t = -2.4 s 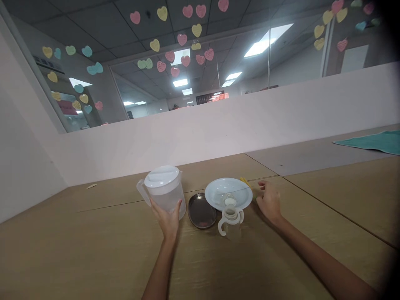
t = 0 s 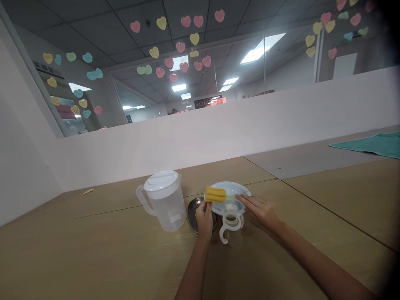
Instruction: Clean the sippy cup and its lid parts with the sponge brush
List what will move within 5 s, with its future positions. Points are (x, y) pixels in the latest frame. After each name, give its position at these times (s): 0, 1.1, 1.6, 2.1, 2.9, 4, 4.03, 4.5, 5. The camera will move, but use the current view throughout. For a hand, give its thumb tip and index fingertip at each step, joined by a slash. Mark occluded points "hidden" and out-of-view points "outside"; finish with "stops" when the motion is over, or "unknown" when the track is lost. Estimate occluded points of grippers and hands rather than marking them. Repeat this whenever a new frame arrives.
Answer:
yellow sponge brush with green handle: (225, 197) (232, 194) (236, 187) (237, 189) (235, 200) (228, 200) stops
straw with white weighted ball: (205, 201) (194, 195) (197, 203) (195, 208) (193, 218) stops
clear dome cap: (222, 201) (222, 201) (222, 201) (222, 201) (218, 207) (208, 199) (208, 199) (206, 202) (196, 198)
left hand: (211, 200)/(213, 202) (196, 196)/(197, 194) (199, 201)/(198, 203) (202, 207)/(202, 204) (219, 209)/(219, 203) (211, 204)/(209, 193) (212, 205)/(210, 193) (207, 200)/(204, 193) (200, 197)/(186, 191)
right hand: (247, 204)/(236, 197) (249, 200)/(244, 196) (254, 197)/(248, 192) (252, 196)/(247, 192) (252, 199)/(253, 203) (249, 200)/(245, 203) (249, 200)/(245, 203) (249, 206)/(244, 204) (252, 199)/(247, 197)

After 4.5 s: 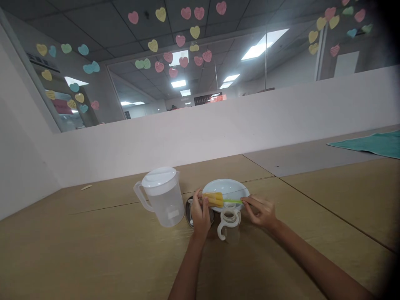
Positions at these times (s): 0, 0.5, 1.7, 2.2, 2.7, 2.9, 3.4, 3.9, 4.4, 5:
yellow sponge brush with green handle: (223, 201) (225, 199) (235, 184) (244, 193) (229, 198) (227, 200) (238, 189) (235, 186) stops
clear dome cap: (204, 198) (194, 195) (198, 201) hidden hidden hidden hidden (196, 202) hidden hidden
left hand: (205, 197)/(202, 190) (198, 194)/(184, 188) (198, 205)/(197, 196) (201, 205)/(202, 199) (203, 204)/(206, 200) (203, 205)/(207, 201) (205, 205)/(210, 203) (218, 196)/(222, 194) (215, 200)/(220, 195) (217, 198)/(221, 198)
right hand: (246, 203)/(241, 201) (249, 196)/(244, 194) (261, 190)/(257, 189) (269, 190)/(267, 193) (253, 196)/(249, 198) (251, 198)/(246, 199) (264, 189)/(257, 188) (264, 189)/(257, 187) (264, 192)/(256, 188) (262, 192)/(254, 189)

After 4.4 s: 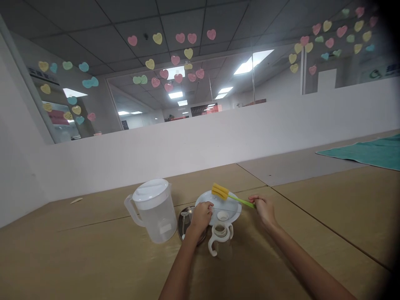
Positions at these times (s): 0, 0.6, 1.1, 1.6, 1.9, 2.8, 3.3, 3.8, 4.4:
yellow sponge brush with green handle: (229, 195) (227, 197) (225, 214) (226, 208) (227, 205) (227, 207) (232, 209) (234, 202) (234, 205)
clear silicone spout: hidden (212, 210) (199, 210) (199, 210) (201, 208) (194, 216) (192, 217) hidden hidden
left hand: (209, 213)/(214, 207) (211, 211)/(215, 210) (201, 208)/(199, 203) (201, 210)/(198, 204) (203, 212)/(201, 206) (196, 214)/(198, 210) (194, 225)/(197, 220) (194, 224)/(196, 218) (194, 214)/(197, 210)
right hand: (257, 203)/(249, 199) (255, 203)/(247, 200) (251, 204)/(245, 205) (251, 204)/(245, 205) (254, 202)/(249, 202) (253, 202)/(249, 209) (254, 200)/(254, 206) (255, 197)/(254, 201) (253, 200)/(252, 206)

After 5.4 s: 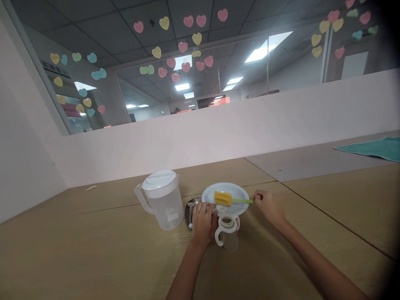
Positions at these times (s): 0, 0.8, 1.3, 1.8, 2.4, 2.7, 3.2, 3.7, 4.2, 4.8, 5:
yellow sponge brush with green handle: (232, 200) (233, 192) (231, 198) (230, 194) (230, 196) (235, 187) (229, 198) (230, 198) (228, 205) (233, 193) (232, 194)
white screw ring: (221, 208) (220, 206) (216, 198) (213, 197) (208, 196) (208, 196) (207, 197) (208, 196) (207, 197) (204, 197) (196, 205)
left hand: (216, 211)/(218, 208) (220, 211)/(220, 212) (216, 205)/(217, 204) (215, 204)/(216, 203) (208, 201)/(210, 201) (206, 200)/(209, 199) (206, 202)/(208, 197) (208, 202)/(211, 197) (206, 202)/(209, 197) (203, 202)/(206, 201) (198, 200)/(199, 204)
right hand: (259, 197)/(254, 201) (256, 191)/(257, 201) (251, 192)/(256, 204) (252, 191)/(256, 203) (252, 191)/(255, 203) (253, 190)/(257, 203) (251, 192)/(256, 203) (250, 192)/(255, 204) (248, 195)/(255, 207) (257, 190)/(258, 200) (256, 190)/(258, 200)

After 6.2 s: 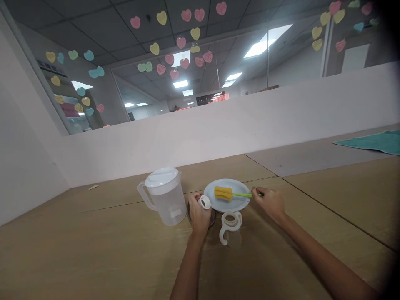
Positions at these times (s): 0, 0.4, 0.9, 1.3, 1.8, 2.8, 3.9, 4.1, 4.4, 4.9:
yellow sponge brush with green handle: (233, 194) (233, 194) (232, 194) (232, 194) (246, 169) (243, 173) (235, 201) (230, 206) (232, 199) (242, 183)
clear sippy cup with white handles: (232, 230) (232, 230) (232, 230) (232, 230) (232, 230) hidden (208, 203) (218, 207) (205, 201) (197, 201)
white screw ring: (205, 202) (201, 200) (201, 208) (202, 210) (202, 211) stops
left hand: (207, 202)/(200, 196) (201, 206)/(199, 196) (200, 214)/(202, 205) (201, 215)/(201, 208) (215, 204)/(218, 207) unknown
right hand: (254, 188)/(257, 197) (255, 188)/(257, 196) (255, 187)/(257, 196) (254, 188)/(257, 197) (266, 179)/(264, 191) (263, 183)/(262, 193) (253, 191)/(258, 202) (248, 195)/(253, 205) (254, 190)/(258, 202) (265, 185)/(265, 194)

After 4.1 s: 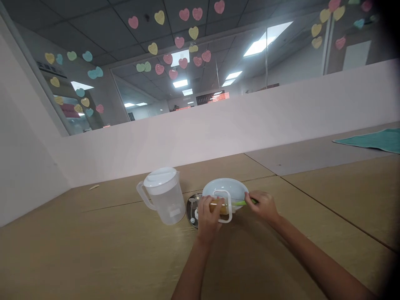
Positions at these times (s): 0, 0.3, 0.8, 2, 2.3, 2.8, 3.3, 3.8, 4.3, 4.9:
yellow sponge brush with green handle: (228, 205) (230, 199) (241, 183) (243, 183) (240, 180) stops
clear sippy cup with white handles: (216, 207) (204, 200) (195, 201) (238, 223) stops
straw with white weighted ball: (191, 212) (191, 212) (191, 212) (191, 212) (191, 212) (191, 212) (193, 207) (195, 203) (197, 199) (206, 203)
thin wire straw brush: (229, 197) (229, 197) (229, 197) (229, 197) (229, 197) (229, 197) (229, 197) (230, 185) (231, 173) (222, 184)
left hand: (213, 211)/(221, 199) (203, 206)/(209, 193) (194, 208)/(199, 192) (246, 237)/(238, 208) (245, 236)/(235, 205) (221, 214)/(217, 201) (200, 205)/(197, 207) (203, 206)/(202, 210) (197, 204)/(198, 197) (208, 201)/(210, 197)
right hand: (247, 194)/(251, 205) (252, 190)/(256, 201) (264, 184)/(263, 193) (253, 189)/(251, 191) (243, 195)/(244, 200) (240, 196)/(247, 206) (236, 191)/(246, 200) (218, 183)/(223, 190) (223, 171)/(229, 180) (212, 174)/(225, 191)

